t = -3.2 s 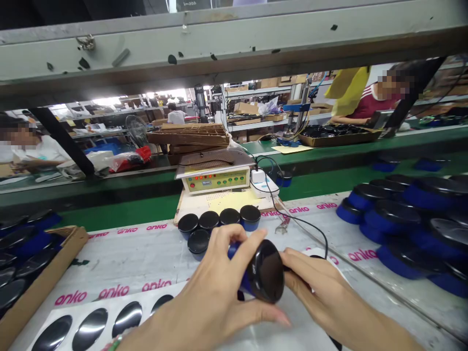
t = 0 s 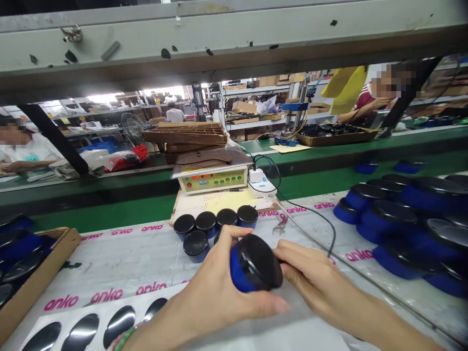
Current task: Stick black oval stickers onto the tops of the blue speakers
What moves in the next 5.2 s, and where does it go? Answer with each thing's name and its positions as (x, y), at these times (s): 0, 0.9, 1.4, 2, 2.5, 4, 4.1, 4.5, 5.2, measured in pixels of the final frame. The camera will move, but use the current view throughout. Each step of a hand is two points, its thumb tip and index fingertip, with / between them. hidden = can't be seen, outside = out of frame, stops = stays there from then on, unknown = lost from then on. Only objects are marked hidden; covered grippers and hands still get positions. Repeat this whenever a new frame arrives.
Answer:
blue speaker with black top: (255, 264) (274, 272) (271, 247) (267, 246) stops
blue speaker with black top: (184, 226) (184, 226) (184, 226) (202, 214) (203, 214) (111, 253) stops
blue speaker with black top: (205, 223) (205, 223) (205, 223) (220, 219) hidden (188, 223) (193, 224) (143, 241) (140, 243)
black charging cable: (333, 229) (327, 226) (319, 203) (306, 212) (277, 209) (267, 210) (267, 210) (282, 210) (303, 209)
left hand: (286, 310)/(253, 236) (274, 295)/(302, 265) (279, 268)/(279, 232) (210, 222)/(206, 204) (216, 223)/(210, 198) (202, 232)/(196, 198) (197, 236)/(194, 201) (152, 244)/(149, 224) (217, 259)/(214, 225)
right hand: (280, 264)/(277, 277) (293, 281)/(290, 291) (303, 224)/(316, 230) (216, 223)/(222, 216) (203, 211)/(222, 207) (185, 221)/(201, 213) (188, 228)/(203, 218) (282, 326)/(276, 313) (299, 192)/(325, 200)

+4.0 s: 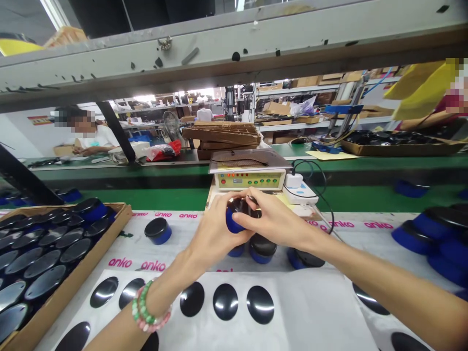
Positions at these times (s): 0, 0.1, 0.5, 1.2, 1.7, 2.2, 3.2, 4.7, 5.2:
blue speaker with black top: (306, 258) (306, 258) (306, 258) (306, 258) (298, 245) (301, 244) (300, 244) (332, 263) (329, 235)
blue speaker with black top: (238, 215) (241, 217) (184, 226) stops
blue speaker with black top: hidden hidden hidden hidden hidden hidden outside outside (438, 236)
white sheet of black oval stickers: (230, 304) (230, 304) (230, 304) (248, 301) (251, 309) (302, 312) stops
black charging cable: (331, 216) (332, 217) (333, 220) (374, 223) (403, 221) (410, 227) (431, 243) (397, 243) (426, 265)
left hand: (247, 227)/(245, 193) (241, 230)/(242, 196) (192, 229)/(190, 211) (255, 257)/(253, 223) outside outside (307, 219)/(316, 224) (337, 273)/(351, 236) (340, 253)/(344, 228)
right hand: (235, 214)/(252, 209) (238, 221)/(254, 213) (331, 344)/(322, 328) (370, 204)/(407, 217) (304, 253)/(313, 243) (326, 262)/(323, 252) (360, 254)/(342, 249) (375, 294)/(361, 289) (424, 214)/(437, 211)

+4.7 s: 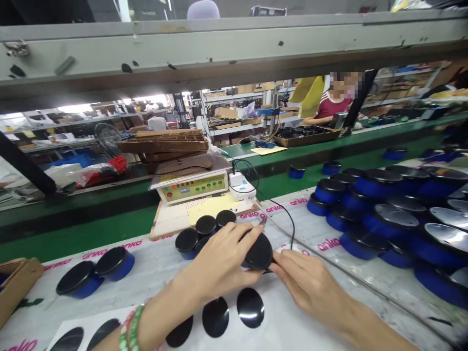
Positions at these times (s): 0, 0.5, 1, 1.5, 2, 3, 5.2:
blue speaker with black top: (255, 252) (258, 224) stops
blue speaker with black top: (319, 204) (323, 203) (281, 212) (276, 201) (228, 230) (236, 240) (239, 246)
blue speaker with black top: hidden hidden (287, 173) (287, 173) (287, 173) (287, 173) (269, 168)
black charging cable: (290, 219) (323, 226) (315, 245) (306, 230) (293, 209) (291, 218) (294, 205)
left hand: (256, 260)/(261, 224) (267, 238)/(268, 215) (259, 198)/(261, 194) (265, 209)/(263, 193) (211, 205)/(236, 210) (245, 256)/(240, 215) (202, 239)/(214, 233)
right hand: (281, 268)/(273, 267) (315, 188)/(322, 184) (280, 210)/(294, 208) (272, 204)/(283, 200) (260, 231)/(268, 247) (257, 243)/(250, 252) (264, 166)/(272, 167)

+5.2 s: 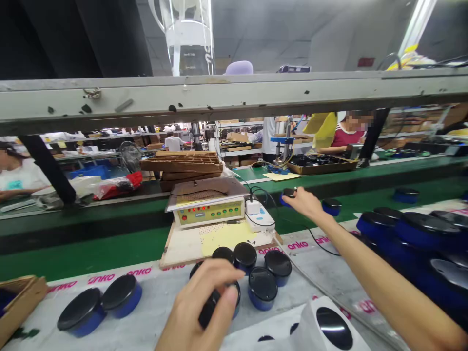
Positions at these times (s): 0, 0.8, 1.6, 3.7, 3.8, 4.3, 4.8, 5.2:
blue speaker with black top: (223, 256) (223, 256) (223, 256) (223, 256) (223, 256) (191, 275) (174, 291) (144, 327)
blue speaker with black top: (245, 258) (245, 258) (245, 258) hidden hidden hidden hidden (215, 265)
blue speaker with black top: (197, 271) (197, 271) (197, 271) (197, 271) (197, 271) (201, 341) (198, 347) (198, 347)
blue speaker with black top: (290, 198) (217, 294) (234, 301) hidden hidden (242, 257) stops
black charging cable: (320, 244) (306, 254) (329, 264) (281, 253) (287, 266) (281, 261) (264, 274) (276, 314)
left hand: (233, 286)/(245, 279) (206, 270)/(229, 268) (264, 342)/(227, 261) outside outside/(255, 337) outside/(188, 305) (185, 309)/(169, 263) (149, 338)/(151, 291)
right hand: (284, 196)/(292, 197) (263, 304)/(246, 298) (270, 299)/(260, 311) (206, 266)/(209, 258) (206, 282)/(206, 271) (192, 283)/(192, 271) (173, 281)/(181, 275) (208, 274)/(213, 265)

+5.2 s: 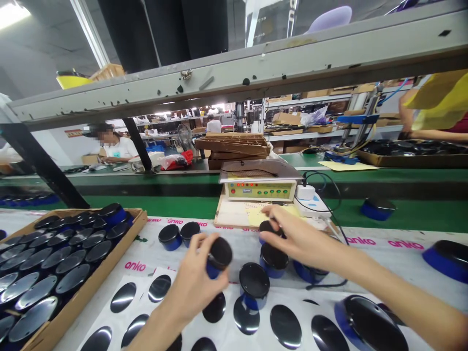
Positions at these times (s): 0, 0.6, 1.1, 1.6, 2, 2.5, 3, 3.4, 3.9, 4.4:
blue speaker with black top: (274, 258) (276, 259) (282, 265) (280, 267) (279, 268) (279, 268) (279, 268) (279, 268) (252, 246) (267, 242)
blue speaker with black top: (218, 255) (173, 262) stops
blue speaker with black top: (254, 284) (254, 284) (254, 284) (254, 284) (254, 284) (256, 273) (318, 281) (308, 273) (285, 262) (285, 262)
blue speaker with black top: (311, 269) (314, 263) (313, 262) (304, 253) (213, 250) (195, 258) stops
blue speaker with black top: (369, 325) (369, 325) (369, 325) (369, 325) (369, 325) (369, 325) (369, 325) (382, 318) (311, 261) (311, 261)
blue speaker with black top: hidden (379, 208) (379, 208) (379, 208) (379, 208) (379, 208) (379, 208) (379, 208) (363, 203) (368, 190)
black charging cable: (341, 283) (337, 293) (343, 306) (347, 300) (353, 241) (372, 262) (419, 267) (460, 271) (445, 293) hidden
left hand: (219, 265)/(220, 235) (284, 268)/(279, 245) (296, 288)/(286, 245) (314, 276)/(304, 224) (214, 258)/(217, 237) (261, 291)/(266, 255) (295, 291)/(307, 268) (305, 286)/(308, 273) (265, 275)/(258, 236) (275, 225)/(277, 217)
right hand: (267, 236)/(270, 231) (333, 261)/(323, 251) (313, 274)/(319, 263) (304, 241)/(300, 236) (328, 292)/(335, 282) (378, 273)/(407, 283) outside (391, 333)/(393, 321) (353, 211)/(359, 211) (355, 194)/(371, 196)

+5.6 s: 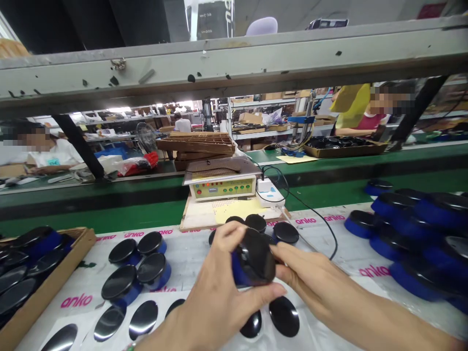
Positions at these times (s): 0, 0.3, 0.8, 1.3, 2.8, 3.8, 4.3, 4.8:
blue speaker with black top: (234, 229) (234, 229) (234, 229) (234, 229) (224, 226) (89, 291) (88, 286) (88, 286)
blue speaker with black top: (252, 258) (265, 262) (262, 264) (218, 277) (275, 298) (275, 298) (275, 298) (288, 292)
black charging cable: (332, 232) (324, 236) (326, 238) (344, 232) (304, 222) (307, 277) (309, 231) (308, 229)
left hand: (274, 282)/(248, 231) (277, 294)/(306, 295) (268, 286)/(294, 292) (228, 286)/(227, 251) (238, 239)/(230, 206) (135, 267)/(134, 249) unknown
right hand: (276, 266)/(278, 282) (284, 279)/(265, 269) (283, 281)/(265, 268) (299, 269)/(310, 283) (225, 216)/(238, 218) (265, 235)/(270, 235) (293, 277)/(294, 271) (305, 306)/(303, 282)

